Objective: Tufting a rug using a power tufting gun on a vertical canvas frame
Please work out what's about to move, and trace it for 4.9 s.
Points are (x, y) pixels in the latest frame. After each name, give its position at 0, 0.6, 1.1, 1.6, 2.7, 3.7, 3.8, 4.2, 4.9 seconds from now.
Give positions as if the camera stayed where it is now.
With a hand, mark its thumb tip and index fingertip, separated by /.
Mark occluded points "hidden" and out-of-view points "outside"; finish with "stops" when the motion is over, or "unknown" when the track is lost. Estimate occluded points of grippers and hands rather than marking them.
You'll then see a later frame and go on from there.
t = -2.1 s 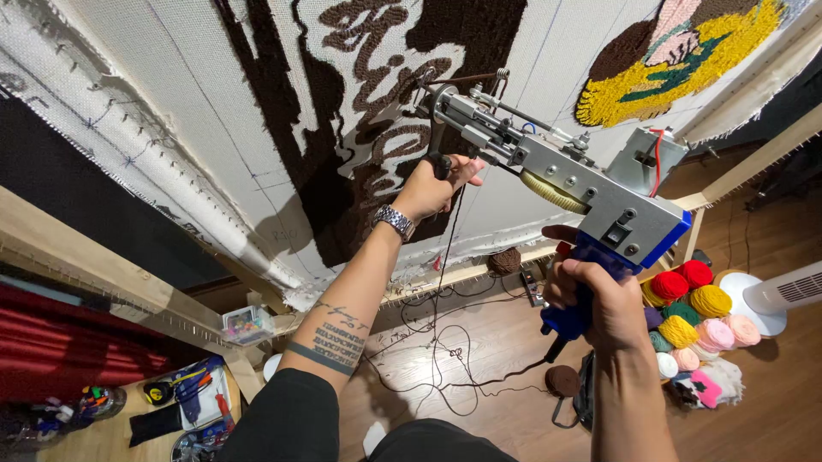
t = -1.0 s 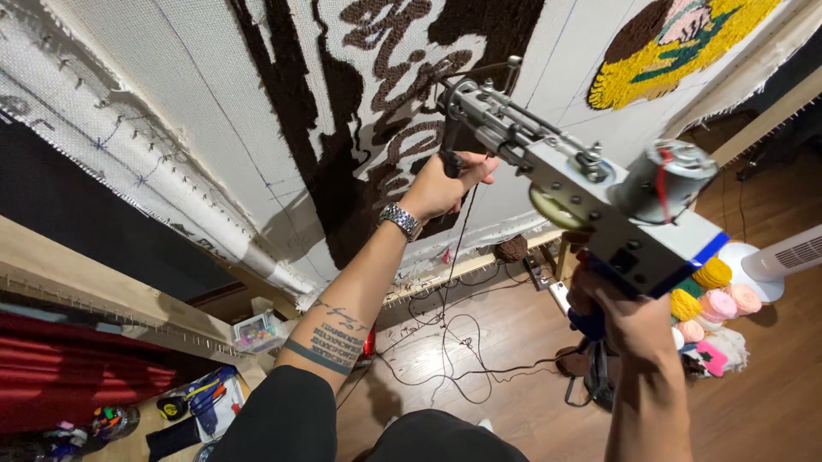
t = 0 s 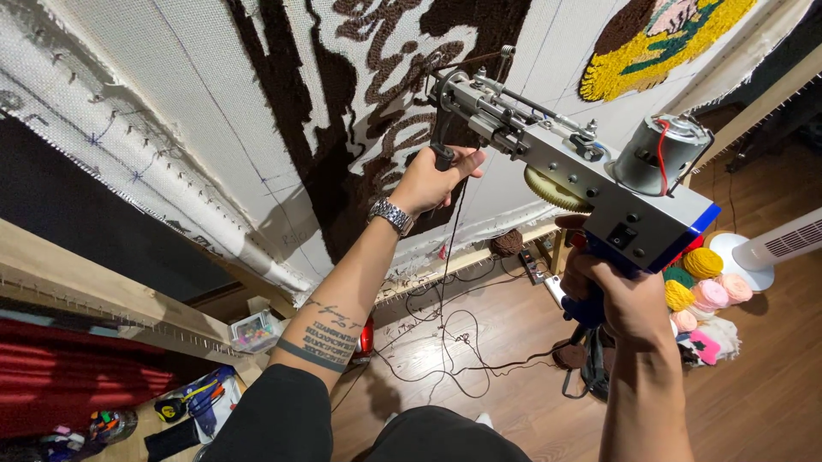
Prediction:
silver and blue tufting gun: (578, 180) (524, 163) (520, 164) (521, 153) (527, 144) (532, 132) (534, 132) (546, 129) (531, 136)
dark brown yarn strand: (455, 225) (445, 212) (457, 203) (462, 194) (467, 190) (475, 175) (482, 175) (477, 187) (468, 206)
left hand: (482, 150)/(480, 161) (450, 132)/(449, 131) (415, 124)/(395, 139) (405, 108)/(392, 122) (401, 110)/(402, 123) (415, 105)/(414, 121) (415, 106)/(412, 121) (428, 105)/(424, 126) (437, 113)/(436, 135)
right hand: (581, 256)/(580, 251) (508, 232)/(510, 231) (476, 223)/(470, 236) (477, 212)/(470, 206) (482, 202)/(484, 212) (492, 193)/(506, 207) (491, 194)/(503, 206) (508, 202)/(498, 184) (532, 214)/(534, 201)

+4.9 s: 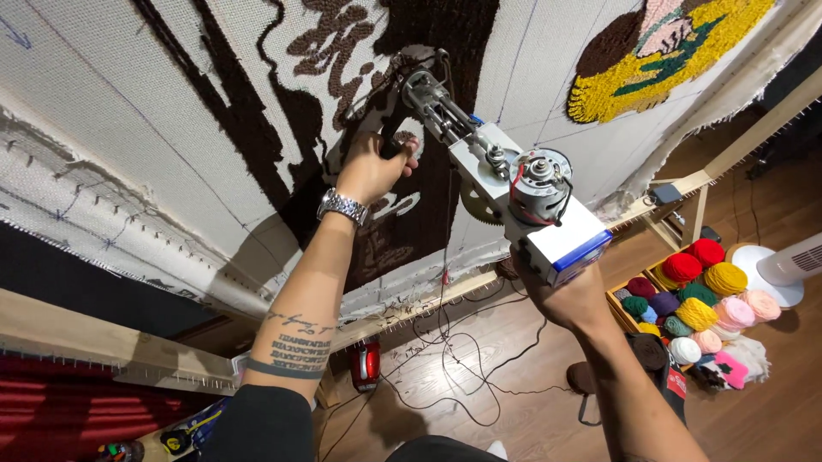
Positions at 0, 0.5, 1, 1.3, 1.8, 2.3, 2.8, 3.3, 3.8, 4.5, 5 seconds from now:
silver and blue tufting gun: (507, 180) (506, 193) (515, 200) (515, 197) (513, 197) (514, 201) (508, 202) (580, 237) (601, 241) (626, 214) (607, 232)
dark brown yarn strand: (447, 250) (456, 237) (458, 229) (460, 225) (462, 219) (453, 241) (471, 246) (491, 251) (530, 261) (538, 237) (525, 252)
left hand: (411, 156)/(412, 177) (437, 133)/(430, 169) (434, 140)/(423, 140) (433, 138)/(420, 144) (430, 141)/(418, 140) (440, 141)/(433, 156) (425, 146)/(434, 159) (476, 189)/(473, 221) (513, 215)/(525, 210) (449, 144)/(448, 107) (414, 115)/(435, 64)
right hand: (510, 263)/(512, 250) (568, 253)/(564, 225) (608, 196)/(577, 176) (601, 188)/(577, 167) (614, 183)/(568, 156) (607, 178)/(578, 155) (597, 185)/(574, 165) (659, 233)/(625, 212) (650, 281)/(642, 253) (660, 290)/(679, 264) (640, 297)/(640, 279)

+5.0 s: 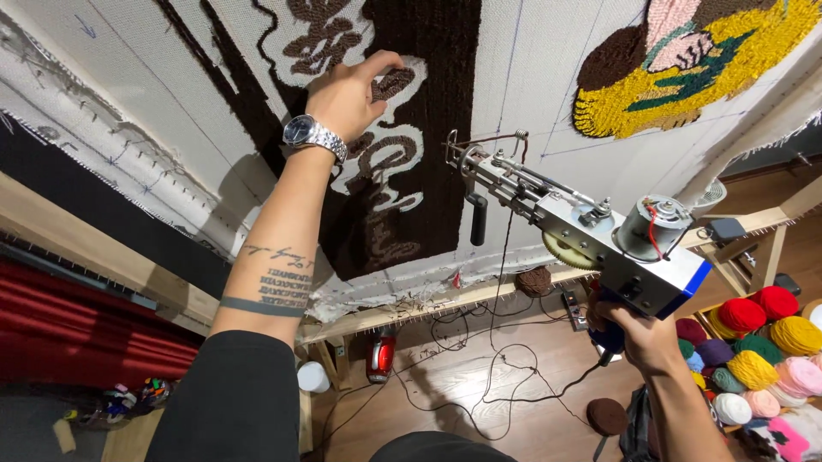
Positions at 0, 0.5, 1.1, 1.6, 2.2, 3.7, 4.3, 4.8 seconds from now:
silver and blue tufting gun: (588, 240) (588, 252) (589, 249) (608, 248) (614, 241) (535, 235) (352, 189) (413, 233)
dark brown yarn strand: (505, 250) (501, 261) (498, 281) (496, 312) (493, 313) (473, 311) (416, 276) (429, 287)
left hand: (383, 105)/(400, 62) (385, 106)/(397, 70) (486, 274)/(481, 236) (505, 263)/(508, 260) (514, 262)/(513, 268) (452, 241)/(450, 251) (316, 234)/(324, 230) (353, 257)/(365, 254)
right hand: (611, 309)/(617, 292) (615, 320)/(617, 312) (626, 318)/(616, 315) (641, 323)/(629, 308) (653, 314)/(646, 309) (479, 355)/(485, 354) (737, 380)/(745, 395) unknown

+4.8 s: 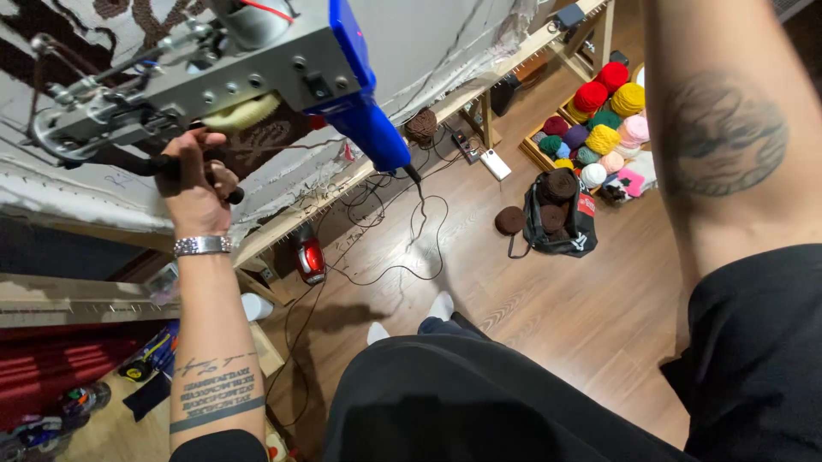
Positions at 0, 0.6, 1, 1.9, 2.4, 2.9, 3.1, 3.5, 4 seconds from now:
silver and blue tufting gun: (250, 83) (252, 109) (281, 82) (343, 17) outside outside outside outside outside
dark brown yarn strand: (302, 145) (249, 212) (268, 197) (300, 150) (239, 142) (211, 82) (209, 82) (187, 90) (192, 71)
left hand: (185, 138)/(203, 134) (168, 150)/(190, 149) (183, 126)/(209, 127) (237, 69)/(260, 71) (182, 10)/(198, 9) outside outside outside outside

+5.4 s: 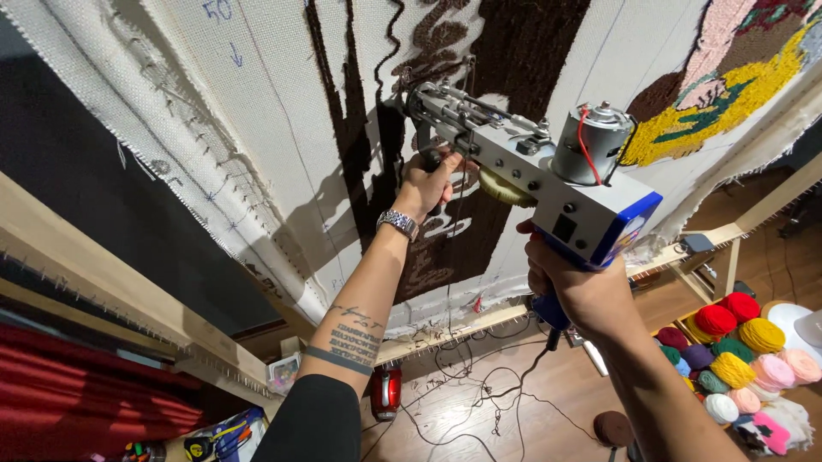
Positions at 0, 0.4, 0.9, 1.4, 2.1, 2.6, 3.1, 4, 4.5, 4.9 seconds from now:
silver and blue tufting gun: (529, 177) (523, 175) (577, 194) (638, 214) (644, 212) (609, 208) (597, 201) (520, 179) (532, 184) (529, 169)
dark brown yarn strand: (455, 237) (456, 240) (480, 263) (501, 276) (497, 284) (484, 281) (479, 279) (455, 255) (463, 245) (464, 238)
left hand: (458, 158)/(455, 162) (458, 156)/(457, 161) (483, 176)/(488, 184) (516, 197)/(522, 200) (518, 207)/(521, 212) (503, 217)/(506, 225) (499, 214)/(502, 223) (474, 173)/(472, 170) (468, 171)/(461, 168) (467, 162)/(462, 157)
right hand: (526, 245)/(519, 240) (525, 247)/(524, 250) (577, 274)/(576, 258) (638, 307)/(622, 273) (648, 313)/(625, 273) (616, 301)/(598, 272) (605, 292)/(588, 267) (542, 262)/(545, 247) (527, 264)/(522, 252) (524, 253)/(521, 240)

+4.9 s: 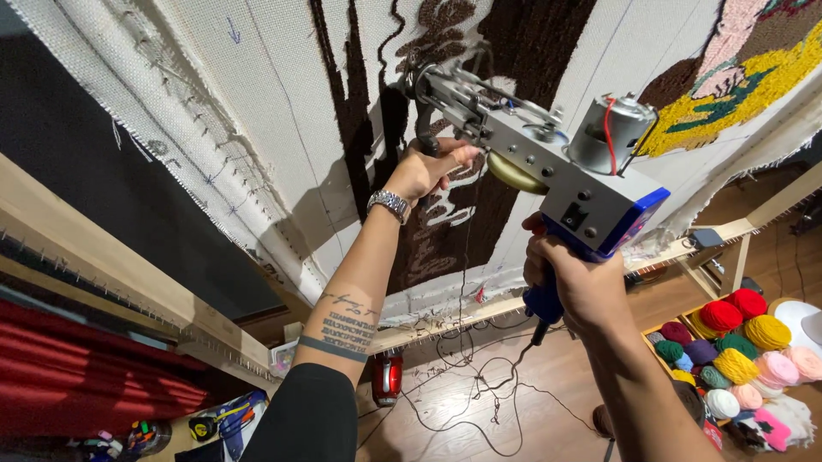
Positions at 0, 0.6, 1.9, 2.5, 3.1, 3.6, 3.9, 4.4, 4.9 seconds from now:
silver and blue tufting gun: (537, 160) (567, 173) (680, 213) (650, 215) (627, 210) (622, 203) (614, 196) (604, 189) (541, 169)
dark brown yarn strand: (467, 231) (474, 246) (534, 269) (521, 263) (496, 272) (491, 267) (488, 266) (484, 260) (468, 245)
left hand: (473, 153)/(468, 148) (488, 173)/(480, 159) (451, 123)/(477, 128) (464, 191)/(468, 188) (512, 211)/(515, 212) (511, 212)/(514, 209) (509, 209)/(514, 202) (507, 201)/(511, 196) (488, 164)/(486, 165)
right hand: (530, 248)/(526, 235) (557, 267)/(557, 255) (665, 320)/(640, 272) (647, 318)/(623, 271) (633, 314)/(609, 273) (625, 306)/(602, 264) (620, 299)/(597, 261) (609, 288)/(588, 253) (551, 262)/(548, 240)

